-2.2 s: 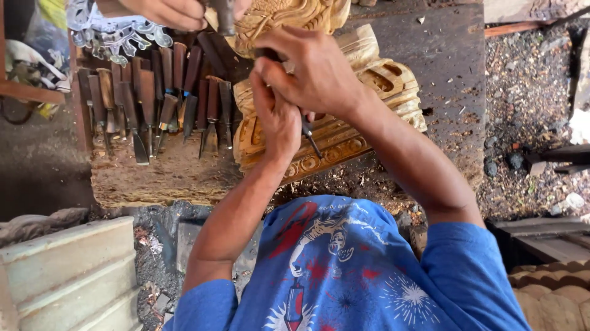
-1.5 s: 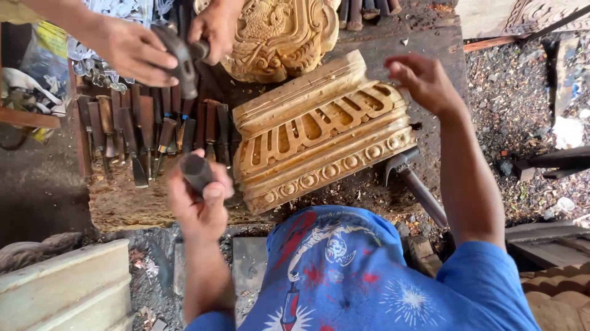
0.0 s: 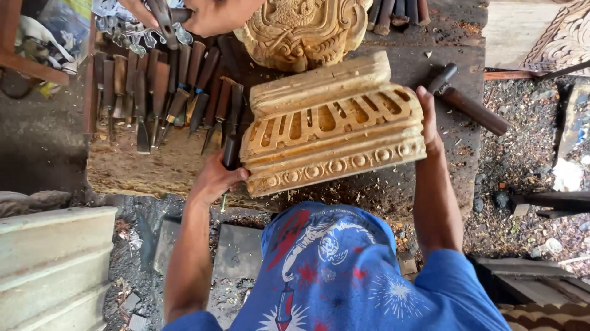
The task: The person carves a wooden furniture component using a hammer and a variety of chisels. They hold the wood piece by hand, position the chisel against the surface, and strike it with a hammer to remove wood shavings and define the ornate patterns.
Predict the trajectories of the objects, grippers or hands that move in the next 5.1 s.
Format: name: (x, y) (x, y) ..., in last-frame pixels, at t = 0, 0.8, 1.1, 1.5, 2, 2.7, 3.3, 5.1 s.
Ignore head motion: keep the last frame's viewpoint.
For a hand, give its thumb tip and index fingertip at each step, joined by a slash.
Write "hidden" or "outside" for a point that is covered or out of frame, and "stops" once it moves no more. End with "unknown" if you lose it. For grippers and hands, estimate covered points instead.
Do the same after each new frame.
carved wooden furniture piece with slots and beads: (332, 129) (352, 146) stops
narrow chisel with long dark handle: (230, 156) (290, 128) (336, 113) (340, 119) (343, 125) (349, 120) (336, 115) (334, 112)
left hand: (249, 171)/(241, 165) (277, 131)/(293, 113) (328, 100)/(348, 88) (332, 92)/(348, 100) (336, 94)/(348, 106) (344, 92)/(354, 106) (320, 93)/(335, 95) (329, 96)/(332, 93)
right hand: (425, 87)/(388, 86) (357, 202)/(354, 180) unknown

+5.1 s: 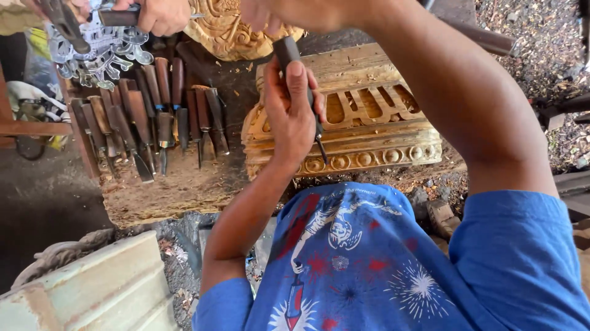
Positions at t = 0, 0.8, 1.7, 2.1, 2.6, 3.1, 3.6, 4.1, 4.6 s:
claw hammer with dark wooden handle: (475, 35) (475, 35) (475, 35) (419, 36) (440, 119) (448, 143) (460, 213) outside outside
narrow chisel with long dark handle: (304, 92) (207, 138) (221, 121) stops
chisel with long reddish-brown handle: (194, 117) (194, 117) (194, 117) (194, 117) (194, 117) (111, 173) (263, 180) (287, 188) hidden
left hand: (296, 69)/(302, 62) (174, 136)/(203, 98) (218, 113)/(206, 102) (129, 148)/(124, 146) (182, 157)/(181, 159) (174, 171)/(170, 171) (311, 182)/(304, 171) (314, 187)/(316, 176) (311, 189)/(317, 180)
right hand: (254, 3)/(256, 18) (380, 5)/(382, 2) (440, 63)/(456, 31) (427, 50)/(456, 33) (435, 127)/(444, 128) (422, 172)/(446, 139) (425, 162)/(448, 154) (392, 174)/(416, 164) (381, 166)/(387, 182)

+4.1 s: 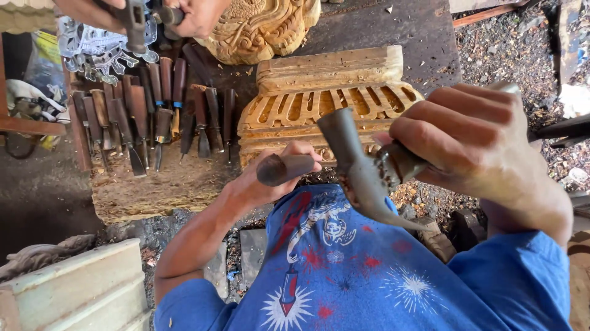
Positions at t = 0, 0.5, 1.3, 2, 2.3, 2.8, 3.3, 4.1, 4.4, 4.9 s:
claw hammer with dark wooden handle: (392, 165) (350, 182) (328, 196) (431, 149) (408, 136) (434, 143) (345, 141) (318, 140) (290, 153) (410, 139)
chisel with long reddish-brown handle: (286, 168) hidden hidden (167, 117) (180, 123) stops
chisel with worn gray-brown handle: (213, 111) (213, 111) (213, 111) (213, 111) (204, 104) (147, 146) (260, 138) hidden hidden (216, 118)
left hand: (310, 174)/(313, 162) (308, 178)/(313, 169) (307, 179)/(308, 171) (185, 135)/(168, 125) (216, 124)/(205, 122) (179, 147)/(169, 144) (294, 167)/(295, 149) (301, 169)/(301, 162) (305, 171)/(300, 161) (249, 128)/(235, 116)
right hand: (382, 145)/(403, 134) (372, 132)/(377, 143) (355, 148)/(364, 157) (443, 152)/(443, 135) (416, 135)/(416, 125) (420, 141)/(428, 134) (344, 138)/(356, 128) (320, 135)/(320, 117) (289, 137)/(303, 128) (401, 138)/(406, 129)

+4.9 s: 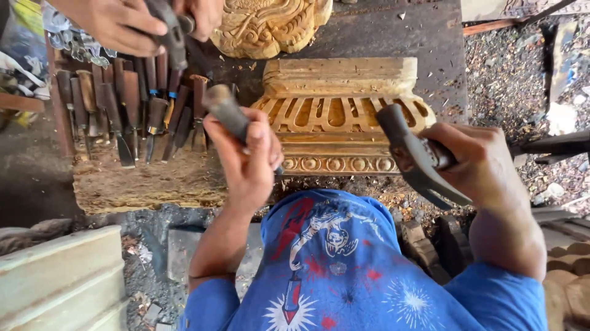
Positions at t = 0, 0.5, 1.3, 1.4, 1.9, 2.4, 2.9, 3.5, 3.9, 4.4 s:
claw hammer with dark wooden handle: (431, 156) (446, 157) (525, 140) (519, 141) (467, 153) (473, 144) (436, 119) (466, 142) stops
narrow chisel with long dark handle: (235, 106) (235, 106) (235, 106) (235, 106) (235, 106) (235, 106) (219, 104) (313, 96) (379, 104) (379, 88)
chisel with worn gray-brown handle: (235, 120) (369, 112) (375, 137) (379, 145) (255, 103) (165, 115) (220, 116) stops
left hand: (262, 129)/(246, 114) (350, 119)/(378, 109) (346, 147)/(373, 137) (352, 153)/(377, 141) (183, 114)/(240, 99) (171, 119)/(154, 101) (230, 118)/(214, 114) (258, 102)/(262, 72) (363, 95)/(369, 84) (370, 102)/(379, 82)
right hand: (414, 151)/(420, 142) (426, 159)/(430, 142) (450, 131)/(468, 133) (419, 132)/(431, 131) (448, 140)/(454, 142) (445, 154)/(462, 156) (437, 127)/(436, 131) (329, 239)/(329, 228) (400, 85)/(397, 61) (392, 110)/(396, 63)

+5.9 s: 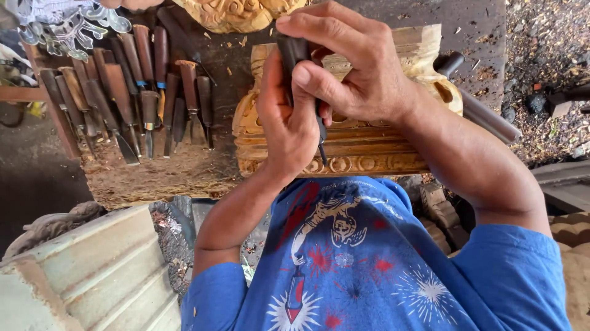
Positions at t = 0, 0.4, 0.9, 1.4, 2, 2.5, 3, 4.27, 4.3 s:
narrow chisel with long dark handle: (302, 83) (305, 96) (280, 91) (271, 103) (214, 106) (197, 78) (219, 96) stops
short black-handled carving chisel: (180, 120) (180, 120) (180, 120) (180, 120) hidden hidden (174, 109) (361, 151) (373, 153)
left hand: (302, 77)/(308, 50) (300, 83)/(310, 60) (278, 83)/(274, 63) (240, 81)/(265, 57) (171, 99)/(204, 57) (205, 90)/(182, 61) (177, 116)/(165, 111) (350, 168)/(339, 132) (364, 172)/(356, 133)
right hand: (303, 74)/(295, 27) (312, 40)/(306, 20) (283, 105)/(264, 34) (291, 78)/(282, 17) (327, 45)/outside (360, 90)/(365, 54) (339, 68)/(349, 47) (434, 174)/(467, 118) (416, 181)/(448, 127)

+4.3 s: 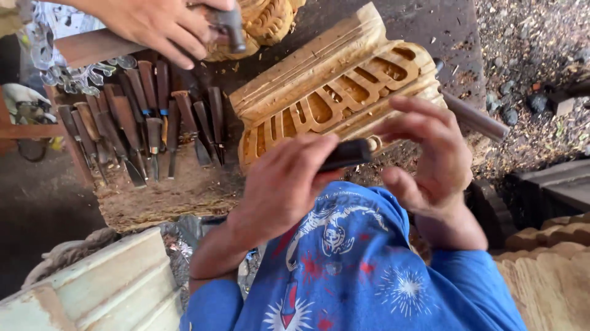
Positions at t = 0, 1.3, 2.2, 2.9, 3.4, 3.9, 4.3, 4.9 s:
carved wooden furniture piece with slots and beads: (334, 99) (326, 117) (328, 117) (330, 116) (329, 115) (322, 116) (315, 113) (335, 106)
short black-handled carving chisel: (345, 154) (366, 176) (367, 173) (366, 166) (361, 172) (370, 146) (332, 190) (177, 134)
left hand: (342, 175)/(328, 138) (237, 167)/(224, 154) (237, 170)/(227, 155) (240, 166)/(232, 150) (238, 168)/(228, 150) (232, 176)/(214, 162) (366, 232)/(338, 178) (183, 140)/(167, 138)
right hand: (382, 176)/(406, 125) (370, 190)/(361, 161) (365, 187)/(371, 155) (365, 181)/(356, 153) (359, 188)/(358, 163) (368, 163)/(357, 147) (341, 218)/(335, 187) (386, 150)/(429, 95)

